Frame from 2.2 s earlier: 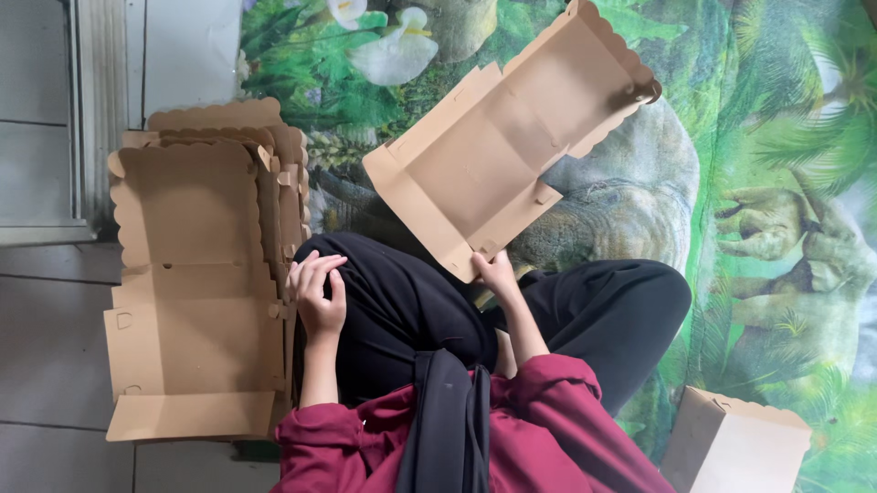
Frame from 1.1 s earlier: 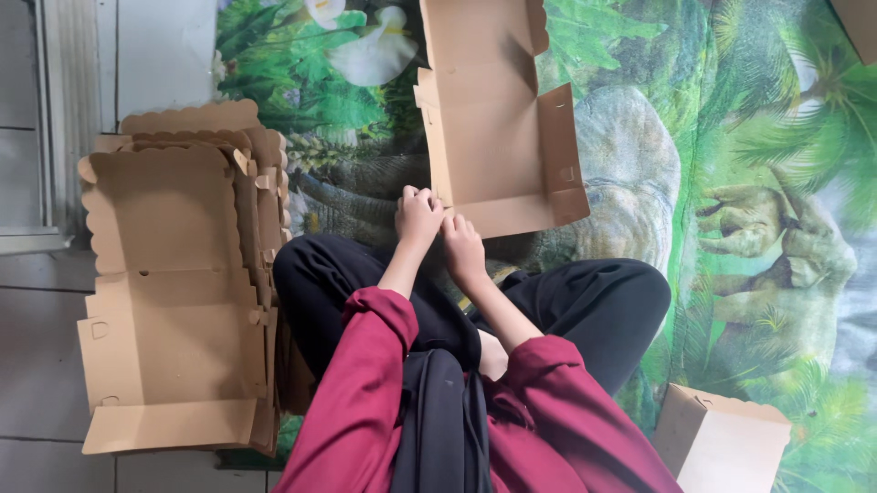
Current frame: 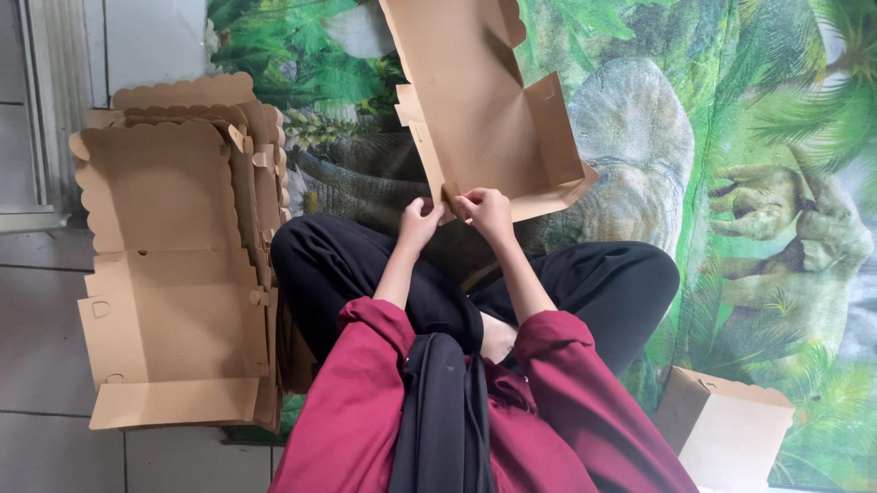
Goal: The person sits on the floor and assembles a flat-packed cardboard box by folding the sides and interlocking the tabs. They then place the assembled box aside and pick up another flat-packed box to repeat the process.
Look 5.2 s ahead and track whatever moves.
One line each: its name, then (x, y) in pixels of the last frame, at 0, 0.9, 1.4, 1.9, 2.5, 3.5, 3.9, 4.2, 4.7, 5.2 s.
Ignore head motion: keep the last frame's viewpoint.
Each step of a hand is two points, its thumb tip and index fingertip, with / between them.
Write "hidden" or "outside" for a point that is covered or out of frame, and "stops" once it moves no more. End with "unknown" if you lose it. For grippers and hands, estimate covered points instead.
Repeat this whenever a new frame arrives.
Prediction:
left hand: (444, 207)/(438, 206) (448, 203)/(441, 200) (441, 200)/(434, 199) (438, 199)/(431, 198) (436, 194)/(430, 194) (439, 198)/(419, 202) (422, 195)/(417, 194) (421, 197)/(413, 198) (422, 211)/(421, 207) (430, 217)/(427, 209)
right hand: (458, 199)/(460, 199) (446, 204)/(449, 194) (445, 206)/(441, 195) (442, 200)/(441, 192) (436, 196)/(434, 190) (435, 199)/(435, 195) (430, 200)/(433, 196) (433, 200)/(434, 199) (424, 205)/(425, 201) (417, 197)/(423, 205)

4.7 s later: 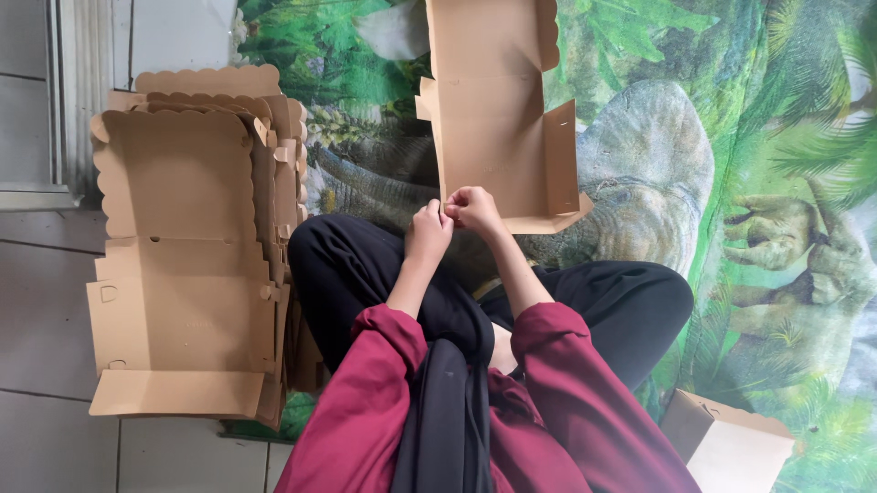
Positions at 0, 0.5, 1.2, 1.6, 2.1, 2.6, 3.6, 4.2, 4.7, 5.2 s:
brown cardboard box with scalloped lid: (495, 103) (492, 104) (491, 113) (492, 113) (489, 112) (486, 115) (488, 112) (473, 120) stops
left hand: (442, 217)/(440, 213) (448, 224)/(447, 215) (421, 239)/(406, 193) (559, 278)/(549, 241) (527, 254)/(524, 252) (513, 222)/(506, 222) (508, 237)/(511, 215) (503, 224)/(509, 222) (508, 232)/(504, 225) (509, 230)/(507, 225)
right hand: (444, 212)/(445, 207) (439, 203)/(443, 211) (460, 214)/(452, 210) (546, 214)/(555, 212) (549, 210)/(552, 213) (519, 229)/(527, 215) (508, 226)/(526, 213) (512, 227)/(524, 223) (512, 230)/(521, 231) (508, 232)/(514, 233)

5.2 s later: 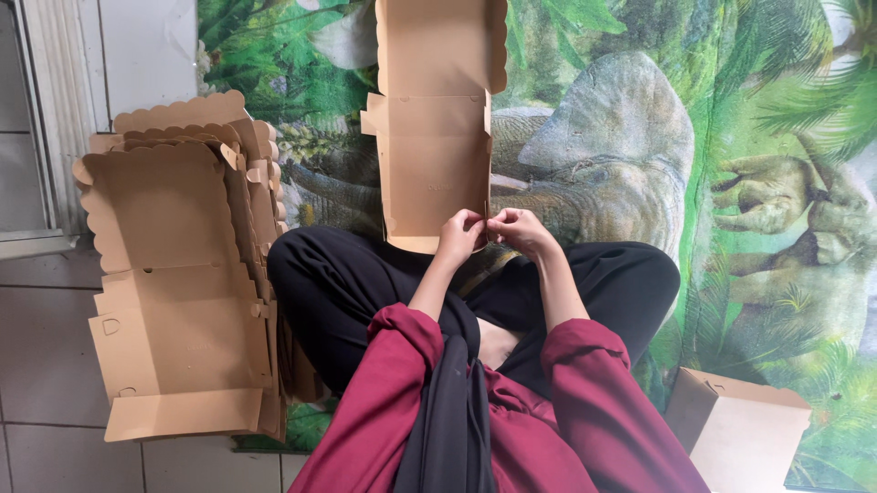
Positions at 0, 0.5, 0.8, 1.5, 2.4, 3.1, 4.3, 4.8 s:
brown cardboard box with scalloped lid: (436, 118) (435, 117) (433, 118) (455, 141) (461, 136) (469, 139) (481, 166) (477, 160)
left hand: (483, 222)/(482, 218) (489, 221)/(488, 217) (456, 207)/(455, 195) (445, 258)/(439, 258) (417, 208)/(418, 215) (411, 207)/(411, 218) (419, 184)/(418, 190) (425, 182)/(420, 185)
right hand: (482, 225)/(490, 225) (489, 231)/(495, 226) (486, 227)/(493, 229) (526, 231)/(550, 236) (405, 155)/(412, 147) (430, 174)/(432, 165) (425, 196)/(425, 186) (422, 185)/(420, 176)

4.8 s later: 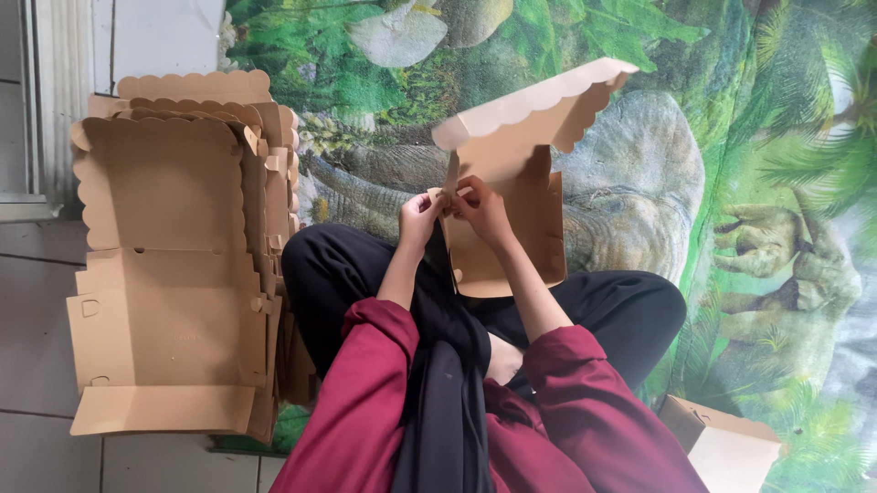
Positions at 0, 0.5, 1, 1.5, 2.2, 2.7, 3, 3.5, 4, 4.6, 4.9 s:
brown cardboard box with scalloped lid: (511, 181) (531, 148) (532, 129) (526, 125) (525, 134) (524, 139) (517, 145) (520, 152) (524, 143) (510, 143) (501, 139)
left hand: (453, 196)/(446, 197) (466, 148)/(460, 149) (471, 141)/(460, 141) (470, 140)/(460, 138) (467, 145)/(459, 144) (463, 139)/(445, 151) (452, 155)/(444, 154) (450, 160)/(441, 160) (462, 146)/(451, 144) (460, 132)/(442, 140) (450, 135)/(443, 138)
right hand: (455, 200)/(454, 190) (474, 149)/(475, 145) (476, 143)/(477, 137) (471, 131)/(471, 135) (466, 138)/(467, 137) (463, 143)/(466, 142) (457, 146)/(460, 148) (464, 144)/(464, 146) (460, 136)/(460, 137) (458, 130)/(458, 131) (467, 139)/(475, 132)

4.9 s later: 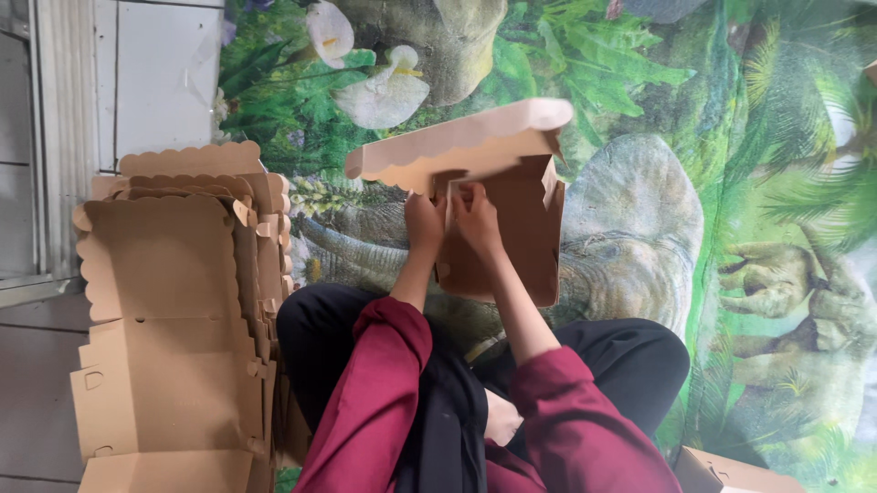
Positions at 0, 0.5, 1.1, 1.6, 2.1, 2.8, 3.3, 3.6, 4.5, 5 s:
brown cardboard box with scalloped lid: (491, 194) (492, 214) (487, 215) (480, 217) (473, 243) (472, 250) (473, 253) (469, 245) (474, 250) (474, 255)
left hand: (439, 193)/(433, 194) (440, 197)/(426, 201) (466, 281)/(441, 269) (531, 214)/(528, 212) (527, 237)/(524, 229) (527, 240)/(525, 241) (532, 240)/(528, 233) (526, 230)/(518, 224) (528, 233)/(525, 227) (534, 238)/(525, 227)
right hand: (456, 197)/(464, 189) (545, 249)/(552, 233) (543, 233)/(544, 231) (547, 240)/(556, 227) (535, 234)/(546, 221) (526, 237)/(539, 226) (527, 235)/(538, 226) (537, 230)/(539, 233) (535, 223)/(542, 233) (533, 236)/(539, 230)

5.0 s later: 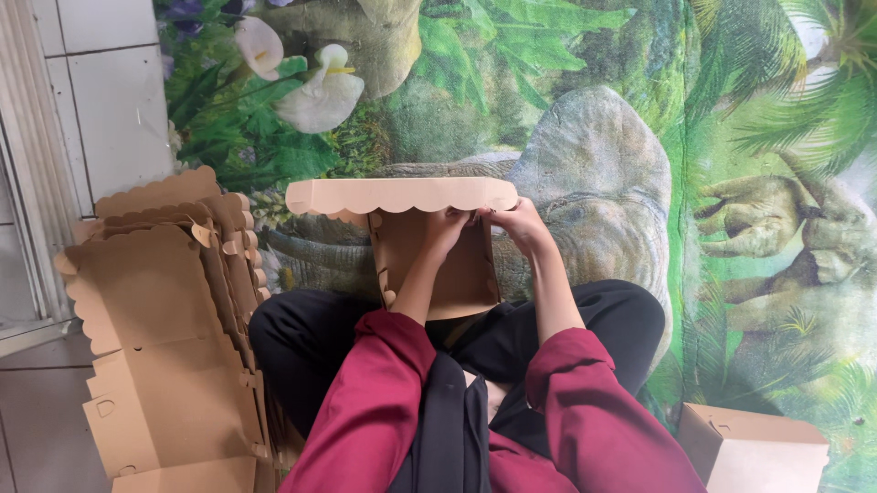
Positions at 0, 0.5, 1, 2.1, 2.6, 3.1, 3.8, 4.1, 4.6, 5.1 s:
brown cardboard box with scalloped lid: (422, 237) (423, 236) (427, 236) (433, 244) (437, 228) (433, 209) (424, 236) (412, 241) (427, 226) (448, 224)
left hand: (483, 210)/(475, 200) (472, 202)/(470, 198) (473, 204)/(473, 199) (385, 278)/(360, 276) (372, 224)/(374, 230) (374, 183)/(372, 187) (323, 246)/(350, 242) (329, 270)/(329, 250) (402, 273)/(390, 253) (398, 271)/(399, 265)
right hand: (472, 208)/(481, 202) (476, 206)/(486, 204) (466, 206)/(485, 203) (472, 208)/(491, 219) (478, 206)/(487, 215) (493, 168)/(492, 164) (500, 217)/(473, 187) (533, 229)/(543, 191) (396, 293)/(363, 275) (469, 293)/(423, 277)

